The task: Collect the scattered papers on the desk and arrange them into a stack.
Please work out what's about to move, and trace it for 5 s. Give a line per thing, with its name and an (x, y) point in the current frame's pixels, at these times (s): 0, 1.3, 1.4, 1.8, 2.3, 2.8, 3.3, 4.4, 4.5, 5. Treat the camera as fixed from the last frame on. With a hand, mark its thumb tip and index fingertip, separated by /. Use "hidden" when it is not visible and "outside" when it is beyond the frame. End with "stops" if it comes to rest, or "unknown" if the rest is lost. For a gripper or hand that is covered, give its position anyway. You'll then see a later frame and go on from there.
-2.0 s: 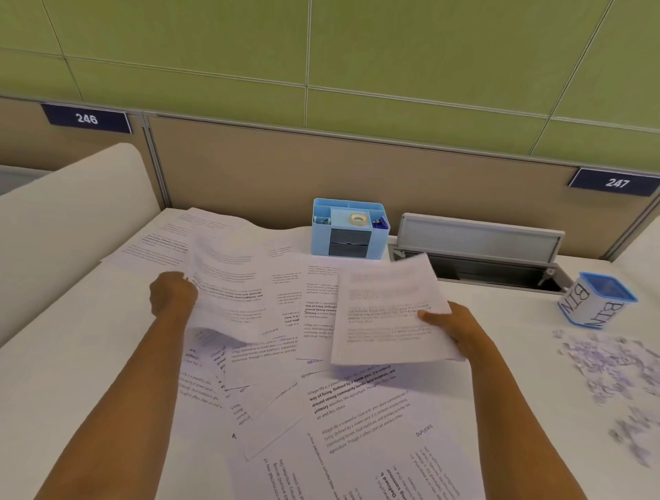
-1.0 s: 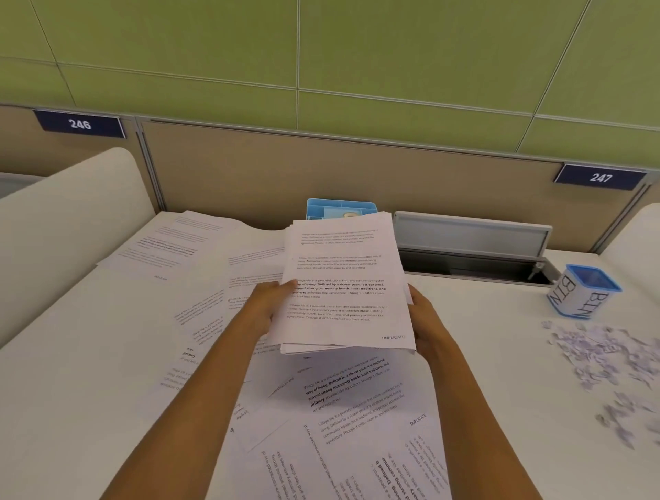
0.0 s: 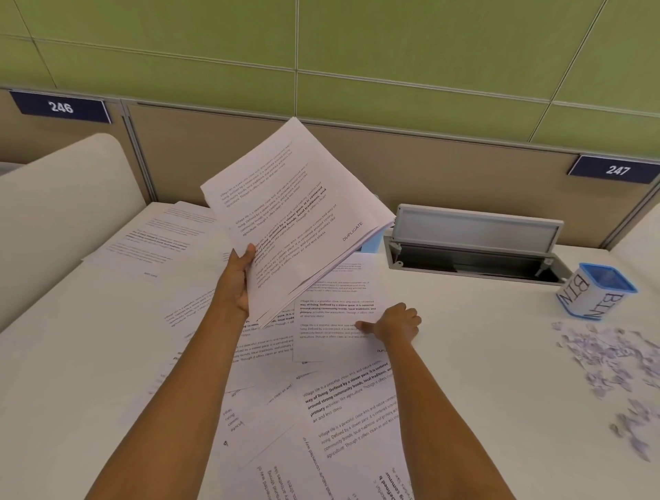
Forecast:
stack of printed papers: (294, 216) (316, 300) (328, 290) (326, 297) (293, 272) (279, 276) (237, 285) (253, 298) (258, 300) (260, 314)
printed paper sheet: (338, 309) (357, 287) (350, 310) (337, 359) hidden hidden hidden hidden hidden hidden
printed paper sheet: (351, 404) (351, 404) (351, 404) (351, 404) (351, 404) (349, 399) (467, 217) (267, 286) (267, 283) (300, 300)
printed paper sheet: (320, 474) (320, 474) (320, 474) (320, 474) (320, 474) outside (441, 370) (362, 281) (350, 283) (375, 228)
left hand: (255, 246)/(258, 233) (273, 288)/(274, 274) (274, 290)/(275, 275) (260, 275)/(285, 274) (240, 288)/(241, 266) (225, 288)/(229, 265) (196, 301)/(198, 278) (240, 303)/(239, 286) (238, 302)/(239, 285) (230, 309)/(233, 294)
right hand: (359, 320)/(399, 310) (394, 258)/(403, 246) (391, 265)/(403, 252) (380, 297)/(389, 282) (388, 403)/(437, 384) (403, 387)/(417, 371) (580, 257)/(588, 257) (385, 324)/(396, 318) (382, 317)/(389, 308) (447, 276)/(450, 258)

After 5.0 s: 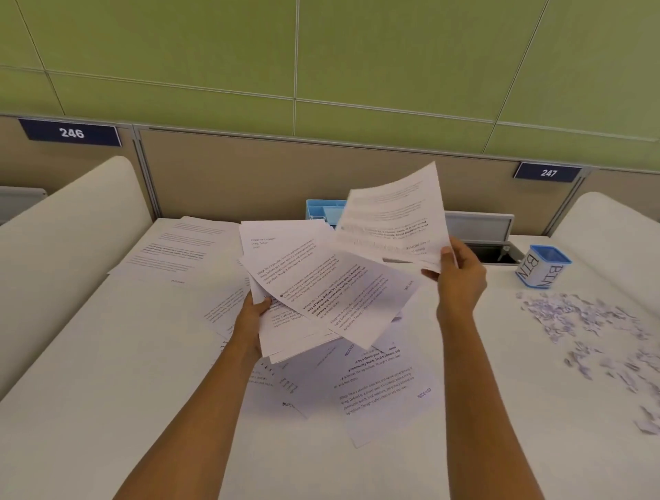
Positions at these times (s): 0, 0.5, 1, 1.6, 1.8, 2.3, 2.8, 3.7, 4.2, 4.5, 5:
stack of printed papers: (299, 299) (310, 300) (325, 293) (326, 298) (325, 242) (337, 280) (336, 275) (314, 196) (299, 186) (296, 190) (319, 198)
printed paper sheet: (332, 283) (336, 298) hidden hidden hidden hidden hidden hidden hidden hidden hidden
printed paper sheet: (397, 219) (341, 287) (340, 269) (328, 296) hidden hidden hidden hidden hidden hidden hidden
printed paper sheet: (173, 250) (173, 250) (173, 250) (173, 250) (173, 250) (173, 250) (173, 250) (173, 250) (173, 250) (176, 251) (195, 230)
left hand: (275, 296)/(274, 285) (280, 292)/(277, 280) (282, 293)/(280, 279) (290, 284)/(290, 270) (297, 263)/(291, 243) (312, 278)/(309, 262) (312, 296)/(306, 282) (201, 264)/(197, 260) (172, 261)/(123, 263) (173, 260)/(131, 256) (171, 217)/(147, 177)
right hand: (447, 250)/(447, 239) (409, 273)/(409, 267) (400, 280)/(403, 279) (359, 295)/(361, 285) (359, 270)/(368, 256) (358, 294)/(361, 279) (350, 308)/(353, 293) (330, 208)/(342, 201) (315, 197)/(326, 191) (312, 201)/(323, 196) (333, 210)/(344, 202)

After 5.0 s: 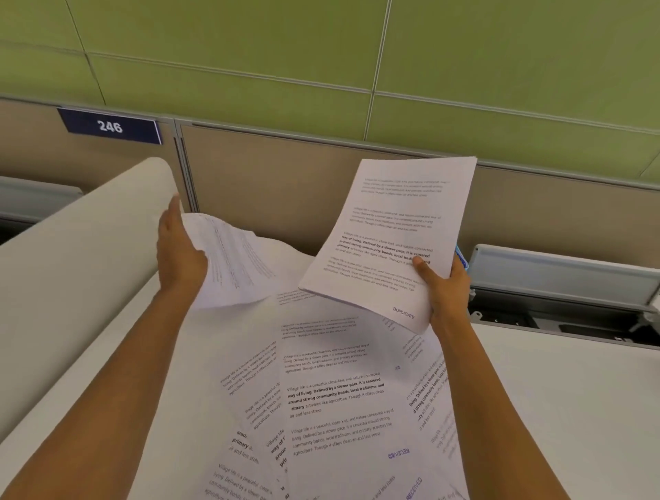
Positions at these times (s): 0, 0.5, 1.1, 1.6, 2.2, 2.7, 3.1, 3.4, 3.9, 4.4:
stack of printed papers: (397, 237) (424, 286) outside (421, 456) (420, 431) (432, 370) (419, 397) (402, 384) (369, 338) (358, 308)
printed paper sheet: (229, 263) (218, 222) (364, 354) (403, 398) (406, 401) hidden hidden hidden hidden hidden
left hand: (198, 249)/(171, 196) (236, 134)/(303, 104) (366, 200)/(394, 179) (366, 244)/(361, 201) (360, 366)/(359, 348) (388, 378)/(377, 347) (393, 422)/(374, 373) (366, 384)/(362, 365) (336, 342)/(339, 328) (329, 313)/(327, 301)
right hand: (416, 258)/(432, 247) (454, 310)/(465, 293) (460, 422)/(446, 386) (498, 447)/(478, 420) (529, 452)/(477, 420) (479, 433)/(472, 393) (446, 442)/(451, 407) (438, 417)/(439, 393) (458, 386)/(470, 368) (447, 388)/(473, 357)

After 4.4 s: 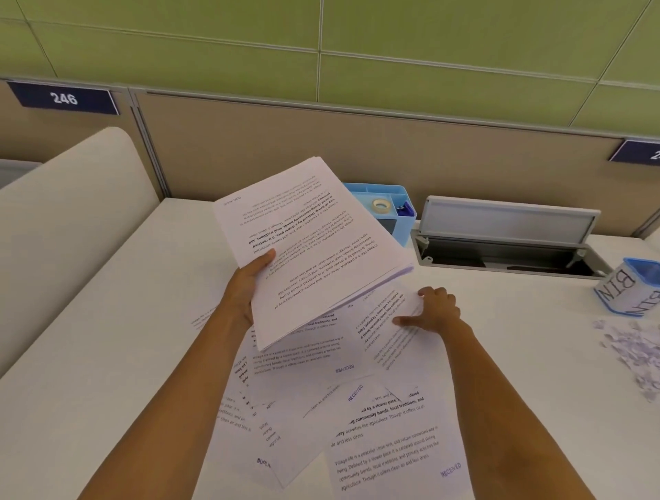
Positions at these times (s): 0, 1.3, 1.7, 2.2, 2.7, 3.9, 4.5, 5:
stack of printed papers: (307, 250) (316, 339) (304, 306) (302, 284) (301, 306) (417, 301) (451, 302) (443, 311)
printed paper sheet: (390, 325) (325, 298) (308, 296) hidden hidden hidden hidden hidden
printed paper sheet: (392, 443) (392, 443) (392, 443) (386, 435) (475, 355) (421, 303) hidden hidden
left hand: (279, 254)/(282, 248) (250, 303)/(276, 315) (262, 301)/(270, 294) (257, 285)/(267, 277) (256, 302)/(263, 291) (377, 307)/(377, 290) (410, 321)/(403, 297) (416, 341)/(408, 308)
right hand: (394, 318)/(420, 293) (406, 302)/(399, 294) (412, 327)/(417, 324) (389, 386)/(429, 367) (542, 293)/(533, 272) (473, 324)/(476, 309) (482, 350)/(477, 322) (454, 362)/(458, 335)

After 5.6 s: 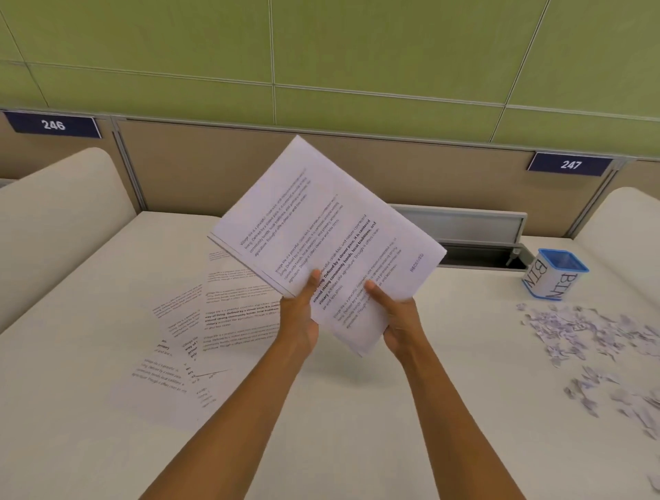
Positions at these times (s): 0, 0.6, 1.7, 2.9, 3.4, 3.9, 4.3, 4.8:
stack of printed papers: (330, 242) (359, 280) (359, 290) (355, 271) (376, 266) (369, 270) (376, 284) (364, 336)
printed paper sheet: (242, 314) (242, 314) (242, 314) (242, 314) (242, 314) (239, 308) (228, 306) (214, 235)
printed paper sheet: (180, 312) (180, 312) (180, 312) (180, 312) (180, 312) (190, 292) (197, 262) (131, 266)
left hand: (327, 275)/(315, 261) (294, 262)/(294, 257) (290, 270)/(284, 267) (273, 276)/(270, 272) (211, 323)/(155, 334) (202, 325)/(163, 324) (168, 278)/(176, 278) (189, 194)/(198, 187)
right hand: (366, 288)/(369, 271) (404, 287)/(407, 273) (412, 296)/(414, 288) (385, 284)/(385, 273) (402, 281)/(405, 269) (396, 281)/(401, 271) (402, 288)/(404, 275) (390, 338)/(388, 327)

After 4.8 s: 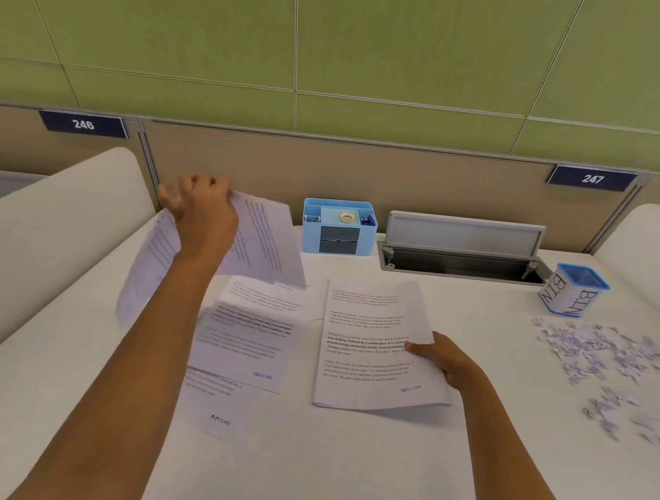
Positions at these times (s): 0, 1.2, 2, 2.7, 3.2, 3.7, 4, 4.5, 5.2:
stack of printed papers: (376, 343) (365, 356) (360, 356) (357, 357) (354, 358) (354, 360) (349, 363) (353, 361) (353, 359)
printed paper sheet: (242, 237) (363, 354) (358, 358) (359, 356) (356, 357) (357, 366) hidden hidden hidden
printed paper sheet: (155, 263) hidden hidden (395, 283) (417, 287) (449, 244) (366, 350) (361, 360) (363, 352)
left hand: (213, 195)/(221, 189) (307, 312)/(289, 296) (316, 339)/(316, 330) (318, 343)/(319, 332) (318, 344)/(321, 334) (302, 313)/(324, 328) (284, 301)/(317, 326) (325, 324)/(321, 328) (323, 328)/(317, 323)
right hand: (403, 347)/(401, 336) (393, 343)/(389, 341) (419, 328)/(418, 325) (412, 311)/(413, 311) (458, 282)/(453, 279) (371, 257)/(359, 261) (316, 348)/(301, 341) (392, 293)/(391, 283) (404, 288)/(405, 290)

